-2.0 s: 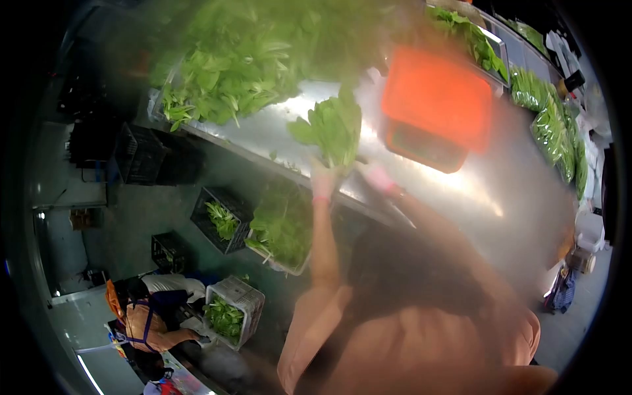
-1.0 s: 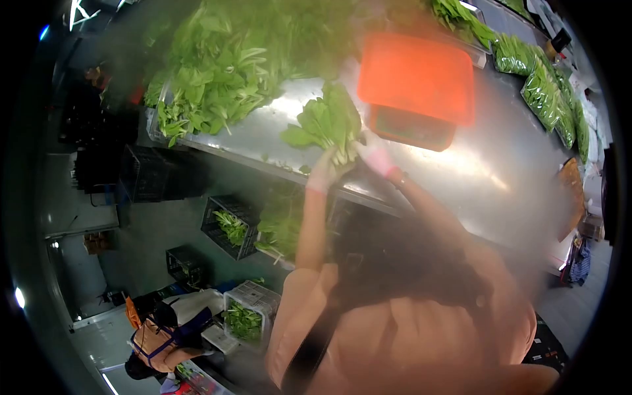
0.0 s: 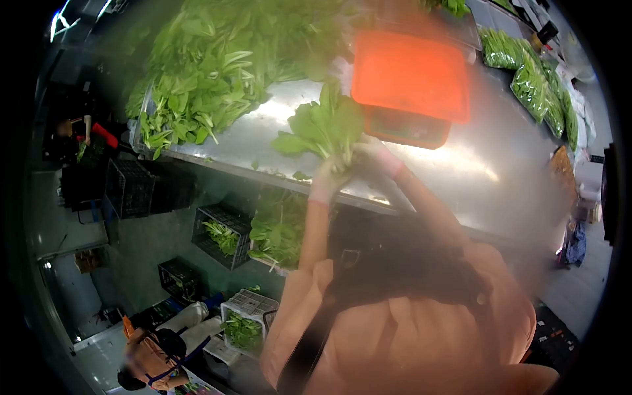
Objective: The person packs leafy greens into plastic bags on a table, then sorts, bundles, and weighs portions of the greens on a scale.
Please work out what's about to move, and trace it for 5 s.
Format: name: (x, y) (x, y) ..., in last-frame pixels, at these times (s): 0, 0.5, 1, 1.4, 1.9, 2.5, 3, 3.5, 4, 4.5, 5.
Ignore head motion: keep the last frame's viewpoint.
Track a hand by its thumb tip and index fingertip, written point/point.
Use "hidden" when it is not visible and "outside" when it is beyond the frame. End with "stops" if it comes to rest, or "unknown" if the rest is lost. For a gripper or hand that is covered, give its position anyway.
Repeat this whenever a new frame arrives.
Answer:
bunch of leafy greens with pale stems: (328, 128) (319, 127) (323, 127) (327, 125) (327, 131) (318, 130) (357, 67) (428, 60) (423, 62) stops
left hand: (339, 157)/(345, 147) (329, 158)/(324, 144) (337, 161)/(333, 148) (346, 154)/(344, 142) (332, 166)/(333, 166) (318, 156)/(313, 154) (361, 107)/(348, 91) (409, 93)/(391, 76) (310, 39)/(281, 26) (267, 54)/(258, 47) (259, 46)/(258, 39)
right hand: (352, 145)/(346, 145) (339, 145)/(342, 133) (340, 143)/(338, 132) (358, 130)/(357, 126) (435, 120)/(432, 113) (335, 149)/(344, 137) (376, 101)/(387, 73) (433, 92)/(441, 103) (373, 157)/(378, 161) (356, 142)/(363, 147) (291, 69)/(297, 48)

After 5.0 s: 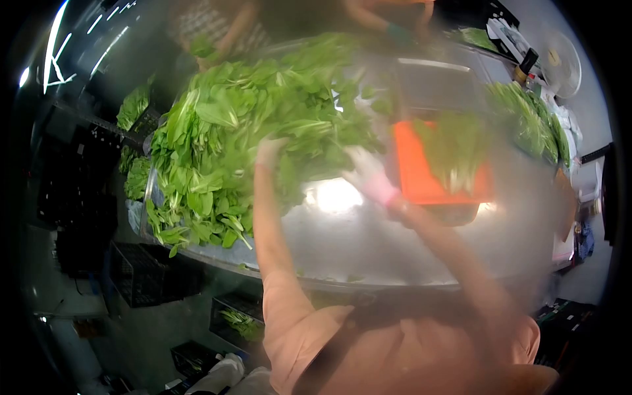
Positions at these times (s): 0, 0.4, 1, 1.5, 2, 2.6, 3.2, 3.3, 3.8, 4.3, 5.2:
bunch of small leafy greens: hidden hidden (320, 191) (320, 230) (321, 234) (317, 240) (314, 246) (315, 246) (292, 257) (304, 260) (298, 248)
left hand: (289, 140)/(285, 131) (292, 139)/(286, 129) (269, 154)/(253, 140) (316, 238)/(309, 238) (324, 253)/(323, 251) (332, 248)/(332, 242) (330, 246)/(336, 237) (331, 246)/(339, 238) (305, 250)/(305, 244) (317, 246)/(321, 245) (312, 245)/(319, 233)
right hand: (341, 175)/(345, 150) (314, 148)/(320, 122) (345, 193)/(340, 207) (340, 238)/(342, 229) (342, 237)/(346, 234) (341, 253)/(341, 248) (343, 246)/(340, 244) (342, 248)/(340, 246) (347, 235)/(352, 224) (353, 198)/(346, 203) (348, 258)/(347, 260)

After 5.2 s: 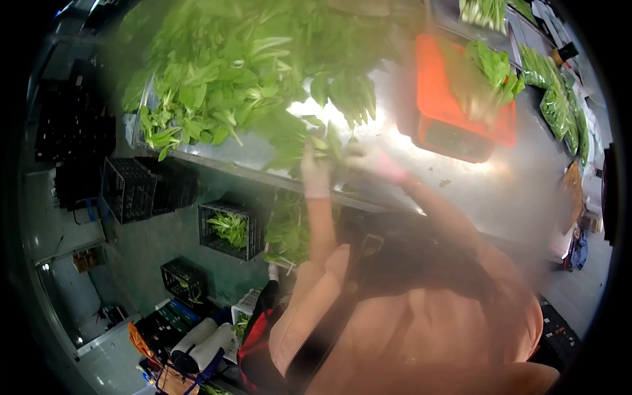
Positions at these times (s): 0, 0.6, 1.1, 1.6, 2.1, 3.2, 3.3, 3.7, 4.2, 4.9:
bunch of small leafy greens: (292, 143) (282, 147) (299, 140) (304, 112) (271, 82) (332, 107) (332, 111) (271, 144) (306, 139) (318, 127)
small leafy green sprig: hidden hidden hidden hidden hidden hidden hidden (343, 98) (367, 99) (354, 107)
left hand: (308, 140)/(318, 130) (308, 146)/(304, 146) (331, 140)/(332, 134) (331, 125)/(331, 119) (307, 96)/(303, 86) (350, 125)/(355, 119) (351, 129)/(353, 122) (296, 145)/(295, 135) (329, 143)/(334, 138) (348, 137)/(348, 132)
right hand: (347, 160)/(345, 163) (351, 120)/(359, 114) (354, 129)/(348, 121) (360, 133)/(357, 135) (360, 124)/(368, 117) (364, 133)/(366, 130) (363, 134)/(365, 132) (363, 137)/(369, 130) (371, 108)/(370, 115) (360, 134)/(359, 133)

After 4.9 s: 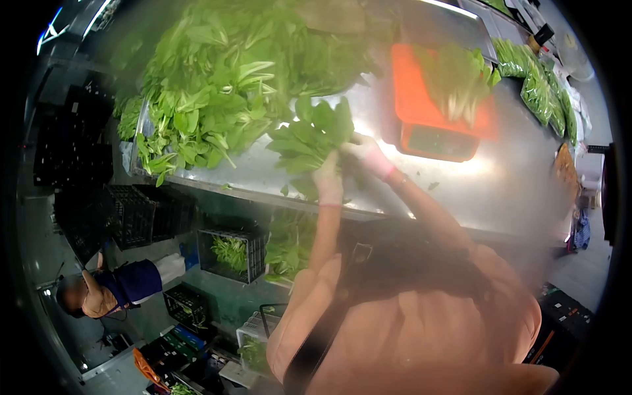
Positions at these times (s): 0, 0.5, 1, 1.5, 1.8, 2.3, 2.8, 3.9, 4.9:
bunch of small leafy greens: (304, 144) (302, 146) (299, 154) (282, 165) (296, 151) (300, 160) (287, 173) (393, 51) (405, 61)
small leafy green sprig: (336, 121) (358, 124) (361, 124) (355, 126) (348, 137) (344, 144) (353, 142) hidden hidden
left hand: (333, 151)/(333, 146) (335, 150)/(330, 145) (332, 157)/(331, 152) (315, 167)/(306, 163) (332, 162)/(324, 154) (331, 172)/(328, 165) (307, 180)/(301, 178) (427, 83)/(424, 80) (425, 87)/(403, 84)
right hand: (344, 146)/(343, 145) (346, 147)/(344, 143) (345, 147)/(346, 150) (346, 152)/(346, 156) (340, 164)/(340, 164) (339, 170)/(340, 171) (348, 162)/(347, 166) (470, 130)/(468, 123) (453, 81)/(451, 73)

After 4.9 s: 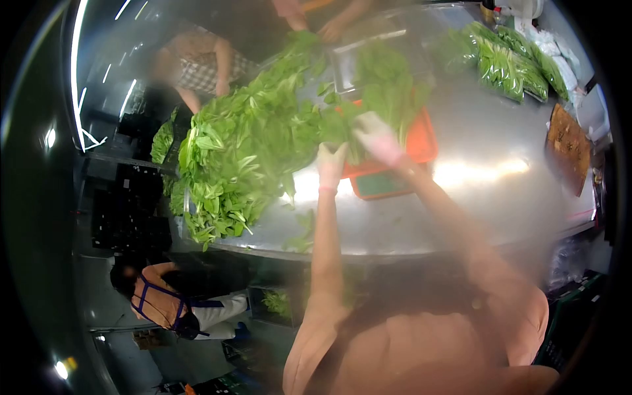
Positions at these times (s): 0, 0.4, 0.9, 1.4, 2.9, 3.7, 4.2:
bunch of small leafy greens: (336, 124) (359, 119) (358, 134) (351, 138) stops
left hand: (346, 144)/(334, 147) (366, 137)/(352, 140) (355, 155)/(347, 156) (289, 152)/(271, 150) (256, 177)/(245, 174) (295, 217)/(295, 212) (301, 219)/(301, 214)
right hand: (358, 131)/(357, 124) (376, 133)/(390, 121) (407, 136)/(415, 125) (358, 228)/(359, 223) (286, 115)/(289, 116) (319, 78)/(314, 81) (306, 89)/(300, 93)

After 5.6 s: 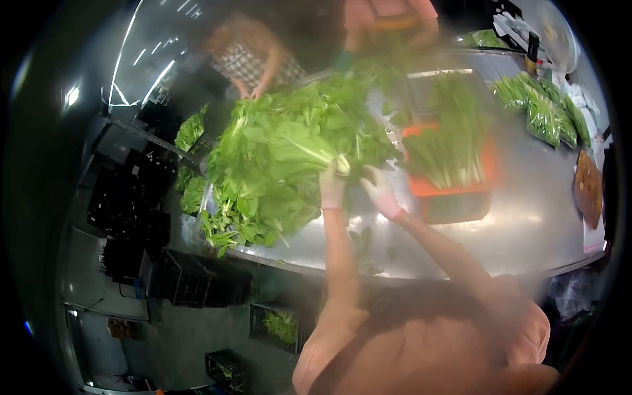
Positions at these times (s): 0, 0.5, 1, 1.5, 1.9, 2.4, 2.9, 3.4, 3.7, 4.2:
large bok choy bunch: (304, 150) (319, 140) (320, 135) (328, 137) (353, 135) (348, 149) (345, 153) (346, 142) (343, 143) (333, 149)
left hand: (334, 161)/(337, 153) (347, 167)/(345, 158) (340, 155)/(348, 149) (344, 165)/(348, 158) (366, 177)/(360, 169) (357, 188)/(355, 174) (365, 187)/(356, 175) (359, 189)/(356, 180) (360, 187)/(355, 177) (349, 191)/(345, 180)
right hand: (363, 182)/(366, 167) (358, 164)/(364, 145) (361, 164)/(363, 166) (351, 178)/(358, 166) (361, 167)/(360, 169) (364, 175)/(364, 175) (361, 185)/(368, 181) (360, 191)/(363, 183) (365, 202)/(362, 194) (356, 194)/(362, 186)

